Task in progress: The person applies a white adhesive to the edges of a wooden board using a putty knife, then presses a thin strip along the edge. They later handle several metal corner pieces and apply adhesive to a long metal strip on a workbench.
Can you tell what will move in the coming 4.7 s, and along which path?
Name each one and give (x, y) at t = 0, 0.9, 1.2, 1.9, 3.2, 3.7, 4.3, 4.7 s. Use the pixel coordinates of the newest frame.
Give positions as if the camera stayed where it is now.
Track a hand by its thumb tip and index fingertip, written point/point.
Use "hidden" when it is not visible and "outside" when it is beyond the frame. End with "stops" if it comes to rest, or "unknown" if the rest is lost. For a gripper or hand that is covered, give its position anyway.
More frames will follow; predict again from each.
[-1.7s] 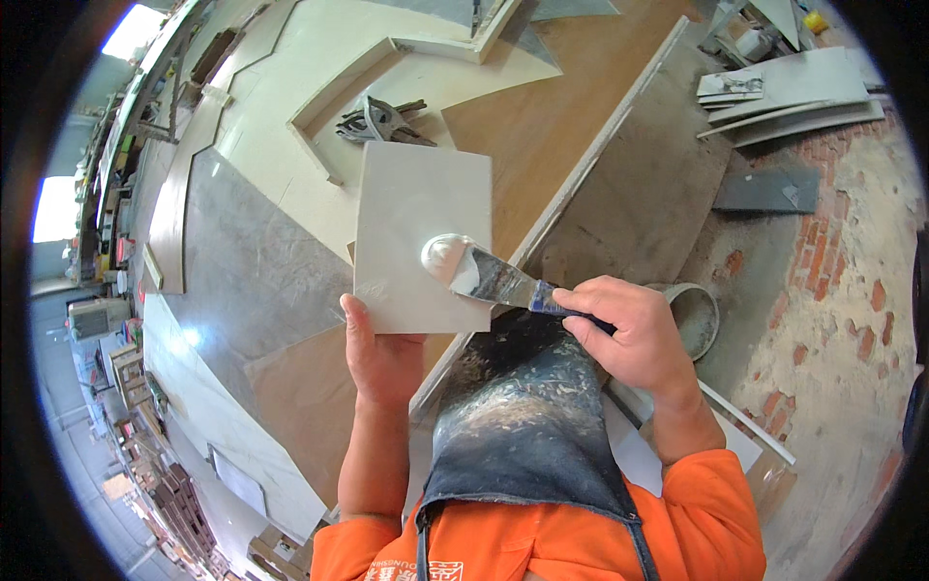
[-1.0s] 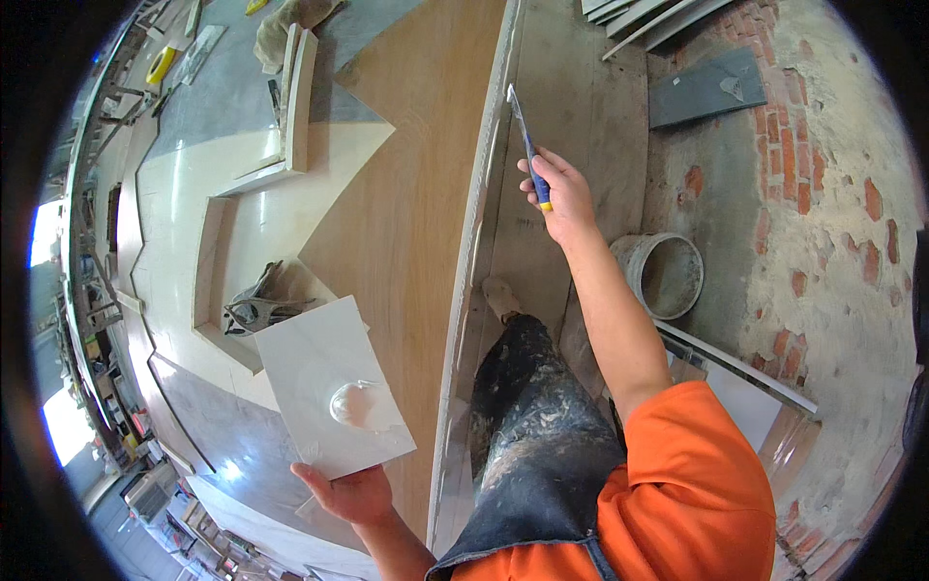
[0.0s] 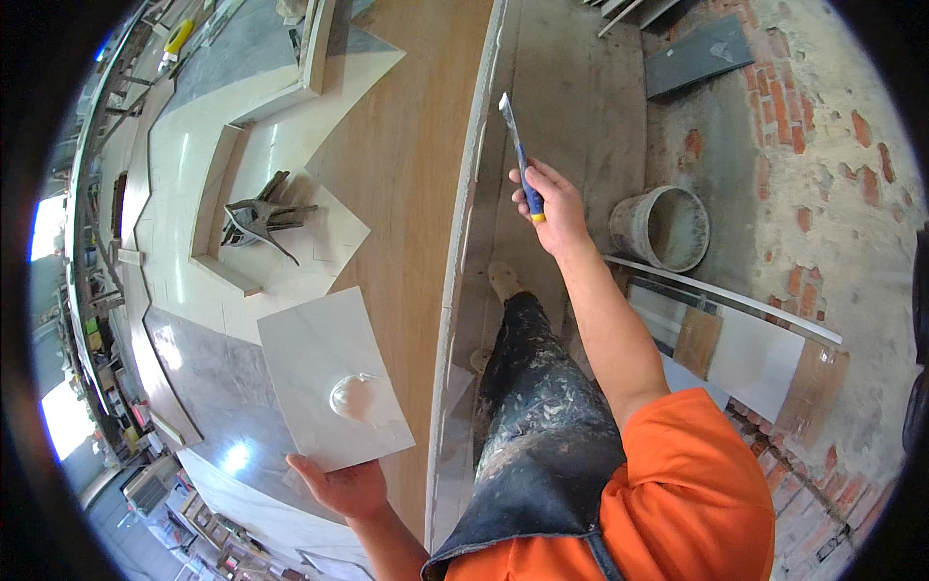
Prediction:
rectangular off-white tile palette: (335, 379) (341, 420) (338, 486) (336, 440) hidden (340, 459) (350, 496) (350, 485)
putty knife with blue and yellow handle: (521, 157) (454, 390) (415, 519) (507, 227) (480, 307) (484, 325) (481, 345) (464, 329)
left hand: (285, 460)/(306, 408) (305, 499)/(319, 453) (322, 537)/(330, 503) (301, 512)/(310, 468) unknown
right hand: (531, 170)/(522, 159) (502, 405)/(478, 378) (455, 532)/(438, 520) (516, 240)/(508, 226) (484, 327)/(480, 307) (486, 346)/(491, 324) (487, 363)/(480, 340) (467, 351)/(467, 329)

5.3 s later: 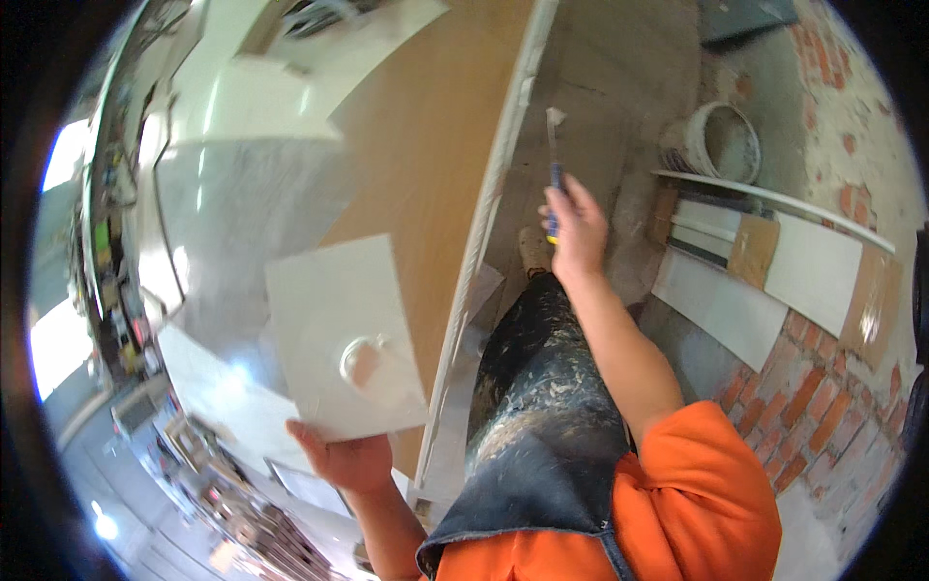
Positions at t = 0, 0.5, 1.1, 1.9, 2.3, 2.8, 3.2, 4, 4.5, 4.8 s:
rectangular off-white tile palette: (345, 338) (339, 435) (351, 412) (345, 424) (344, 452) (346, 447) (342, 453) (346, 460) (346, 466) (335, 465)
putty knife with blue and yellow handle: (556, 174) (418, 468) (551, 234) (544, 223) (521, 299) (500, 305) (517, 345) (475, 362) (407, 509) (400, 520)
left hand: (285, 425)/(311, 369) (306, 486)/(323, 452) (309, 478)/(325, 433) (308, 490)/(319, 449) (308, 504)/(319, 471) (310, 504)/(322, 466) (305, 502)/(319, 470) (305, 501)/(321, 475) (313, 499)/(329, 474) (314, 495)/(327, 472)
right hand: (553, 193)/(555, 178) (458, 487)/(441, 471) (560, 252)/(550, 231) (542, 247)/(551, 227) (527, 317)/(522, 295) (496, 323)/(502, 300) (517, 363)/(519, 340) (473, 380)/(479, 359) (430, 526)/(422, 513) (421, 536)/(413, 526)

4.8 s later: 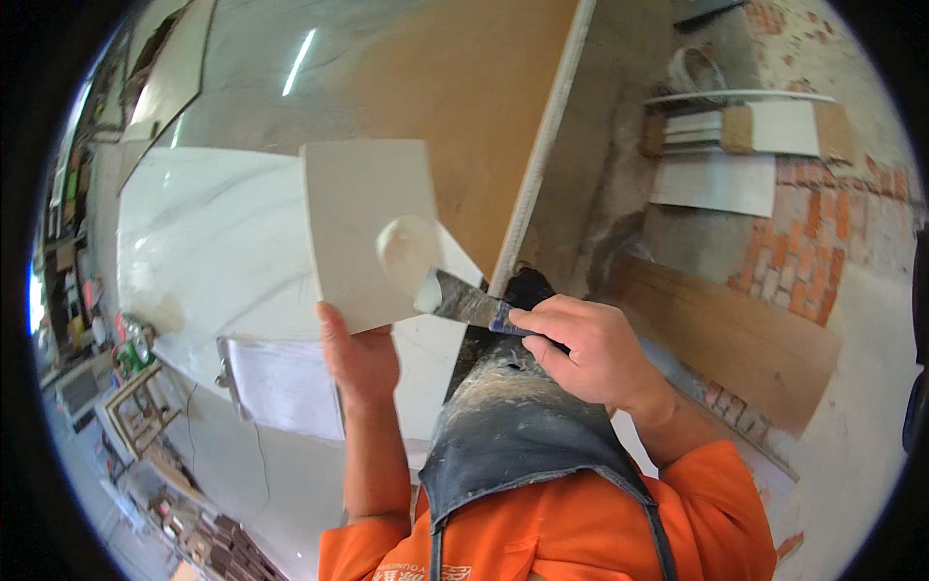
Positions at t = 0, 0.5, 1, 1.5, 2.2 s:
rectangular off-white tile palette: (372, 234) (357, 252) (358, 257) (359, 263) hidden
putty knife with blue and yellow handle: (493, 312) (563, 200) (536, 214) (537, 291) (492, 336)
left hand: (310, 309)/(345, 265) (277, 327)/(313, 280) unknown
right hand: (535, 341)/(522, 317) (572, 216)/(563, 202) (537, 233)/(537, 217) (541, 307)/(532, 289) (491, 354)/(491, 335)

